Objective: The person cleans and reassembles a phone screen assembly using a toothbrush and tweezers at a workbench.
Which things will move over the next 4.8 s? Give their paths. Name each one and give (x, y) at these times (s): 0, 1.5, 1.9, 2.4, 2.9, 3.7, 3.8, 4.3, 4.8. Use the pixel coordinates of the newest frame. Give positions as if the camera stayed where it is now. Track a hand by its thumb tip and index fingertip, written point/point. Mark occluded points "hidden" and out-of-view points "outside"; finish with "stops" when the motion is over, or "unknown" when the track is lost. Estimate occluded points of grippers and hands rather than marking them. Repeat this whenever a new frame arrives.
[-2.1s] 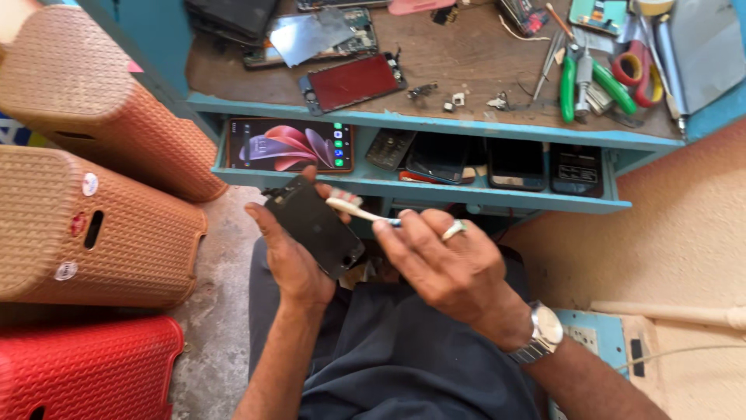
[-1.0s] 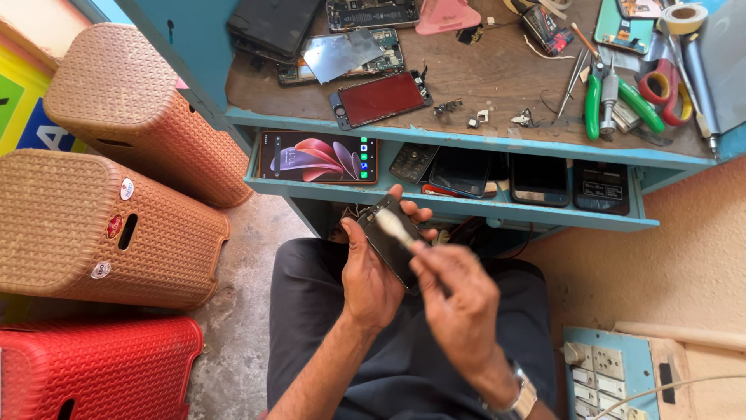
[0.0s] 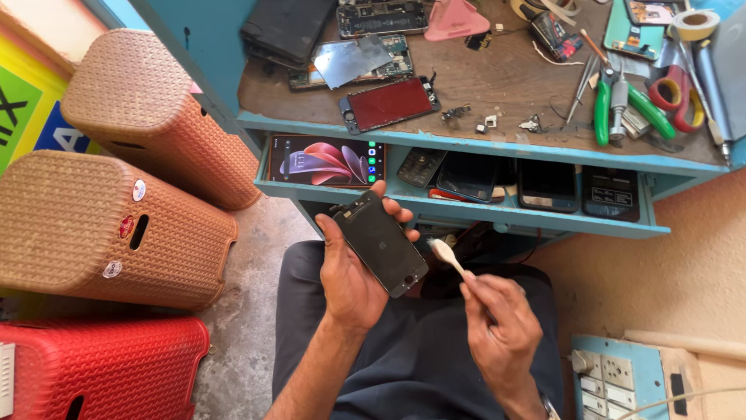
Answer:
black phone screen assembly: (380, 244) (395, 256) (425, 281) (427, 285) (405, 265) (370, 217) (368, 213) (349, 187) (361, 190)
white and blue toothbrush: (464, 274) (513, 296) (494, 243) (499, 223) (676, 97) (655, 53) stops
left hand: (316, 217)/(380, 183) (337, 218)/(409, 199) (388, 218)/(451, 221) (397, 220)/(461, 260) (414, 251)/(423, 212) (379, 213)/(389, 184) (379, 211)/(384, 173) (356, 187)/(354, 144) (371, 181)/(372, 146)
right hand: (458, 287)/(463, 287) (490, 295)/(494, 273) (496, 253)/(499, 232) (504, 235)/(494, 225) (666, 119)/(681, 95) (578, 82)/(582, 67) (535, 99)/(534, 85) (441, 99)/(434, 87) (431, 103)/(432, 97)

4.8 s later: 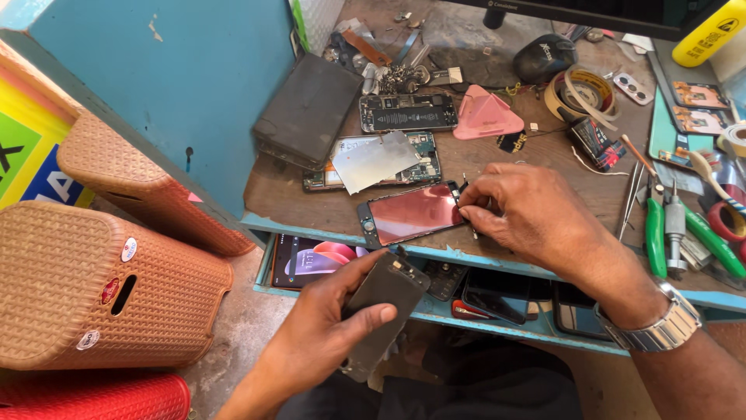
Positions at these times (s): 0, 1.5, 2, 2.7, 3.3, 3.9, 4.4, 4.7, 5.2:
black phone screen assembly: (380, 315) (412, 331) (440, 348) (443, 355) (446, 359) (446, 361) stops
left hand: (393, 311)/(394, 257) (423, 319)/(410, 276) (452, 339)/(434, 293) (456, 346)/(437, 297) (458, 352)/(438, 303) stops
right hand: (463, 213)/(464, 203) (479, 223)/(486, 208) (464, 310)/(475, 295) (462, 312)/(471, 299) (461, 319)/(466, 302) (461, 322)/(466, 302) (471, 321)/(473, 297) (471, 320)/(471, 297) (481, 341)/(486, 297)

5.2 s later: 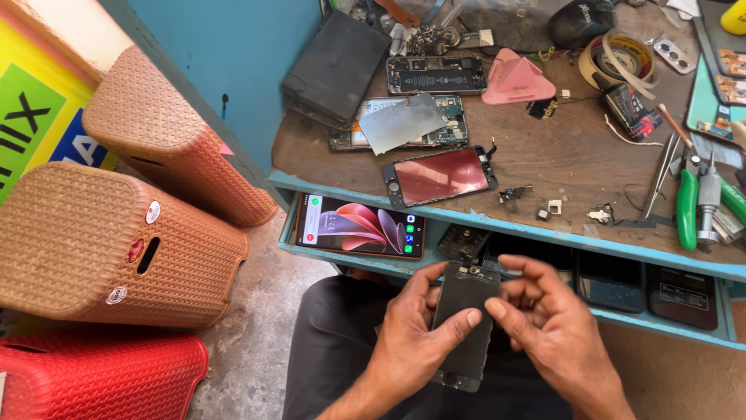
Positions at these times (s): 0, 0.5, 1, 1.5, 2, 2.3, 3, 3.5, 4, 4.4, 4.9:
black phone screen assembly: (464, 325) (493, 332) (525, 329) (533, 329) (541, 327) (541, 329) (538, 332) (540, 333) (529, 335) (510, 335) (493, 321)
left hand: (474, 314)/(454, 268) (437, 285)/(413, 248) (401, 266)/(359, 235) (358, 242)/(312, 192) (359, 249)/(308, 211) (404, 260)/(373, 225) (436, 259)/(402, 204) (444, 259)/(400, 194) (434, 293)/(407, 251) (485, 297)/(489, 275) (483, 299)/(489, 292)
right hand: (495, 305)/(501, 264) (525, 321)/(520, 289) (560, 320)/(555, 288) (570, 319)/(562, 291) (579, 316)/(574, 286) (579, 318)/(573, 287) (574, 321)/(570, 290) (577, 321)/(573, 289) (565, 325)/(560, 290) (542, 321)/(538, 288) (558, 296)/(554, 265)

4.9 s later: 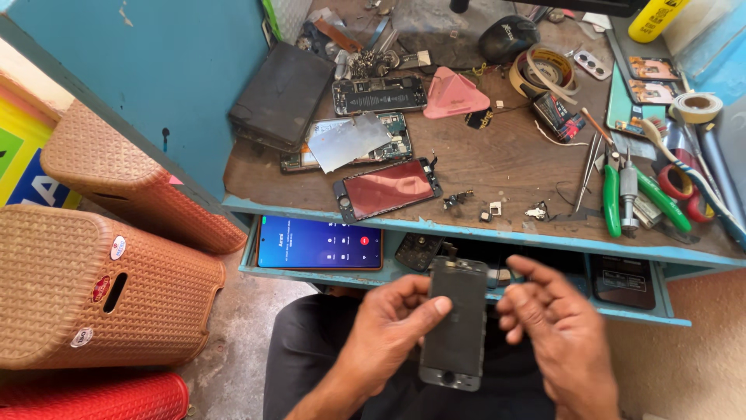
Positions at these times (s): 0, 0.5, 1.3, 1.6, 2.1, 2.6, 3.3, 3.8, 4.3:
black phone screen assembly: (455, 323) (409, 306) (434, 323) (451, 392) outside outside outside stops
small black flex cable: (458, 199) (458, 199) (463, 260) (456, 359) (451, 404) (447, 414) (439, 409) stops
left hand: (443, 303)/(450, 295) (397, 287)/(406, 281) (424, 311)/(434, 283) (443, 383)/(443, 324) outside/(449, 378) outside/(450, 382) (446, 418)/(447, 393) (443, 417)/(443, 391) (440, 414)/(444, 393)
right hand: (514, 293)/(510, 264) (477, 191)/(475, 174) (488, 265)/(488, 248) (481, 364)/(484, 347) (475, 415)/(475, 398) outside/(474, 406) outside/(466, 408) outside/(464, 401) (460, 419)/(460, 400)

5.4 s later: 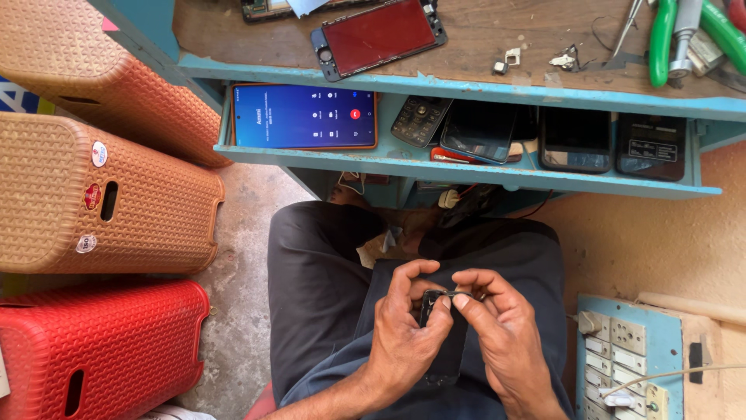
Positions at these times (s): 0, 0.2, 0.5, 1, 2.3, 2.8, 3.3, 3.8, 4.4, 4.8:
black phone screen assembly: (444, 341) (445, 340) (441, 326) (446, 317) (501, 347) (481, 342) (452, 325) (446, 316) stops
small black flex cable: (441, 296) (441, 293) (444, 276) (442, 264) (500, 294) (472, 291) (438, 271) (433, 264) stops
left hand: (446, 303)/(436, 265) (447, 298)/(433, 260) (444, 279)/(430, 244) (452, 272)/(435, 235) (510, 316)/(509, 306) (483, 299)/(482, 305) (450, 278)/(451, 283) (446, 269)/(447, 276) stops
right hand: (460, 299)/(456, 280) (459, 297)/(456, 278) (469, 288)/(463, 265) (464, 270)/(468, 245) (525, 300)/(535, 272) (498, 298)/(504, 272) (534, 127)/(539, 112) (506, 65)/(515, 39) (502, 64)/(504, 46) (499, 67)/(511, 51)

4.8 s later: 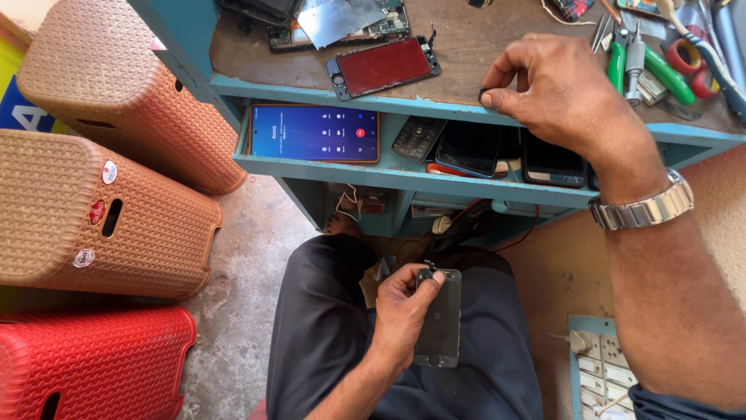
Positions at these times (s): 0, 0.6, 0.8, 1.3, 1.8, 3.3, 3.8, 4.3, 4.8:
black phone screen assembly: (438, 318) (440, 321) (441, 327) (447, 331) stops
small black flex cable: (427, 271) (432, 273) (433, 279) (436, 282) stops
tiny black earpiece speaker: (483, 93) (461, 274) (455, 285) stops
left hand: (439, 274)/(441, 280) (442, 278)/(443, 282) (445, 283)/(445, 287) (438, 288)/(448, 290) stops
right hand: (484, 97)/(494, 84) (470, 279)/(465, 272) (465, 292)/(458, 282) (463, 295)/(460, 284) (461, 293)/(457, 284) (458, 297)/(460, 275) (455, 297)/(458, 274) (457, 297)/(460, 279) (457, 298)/(463, 276)

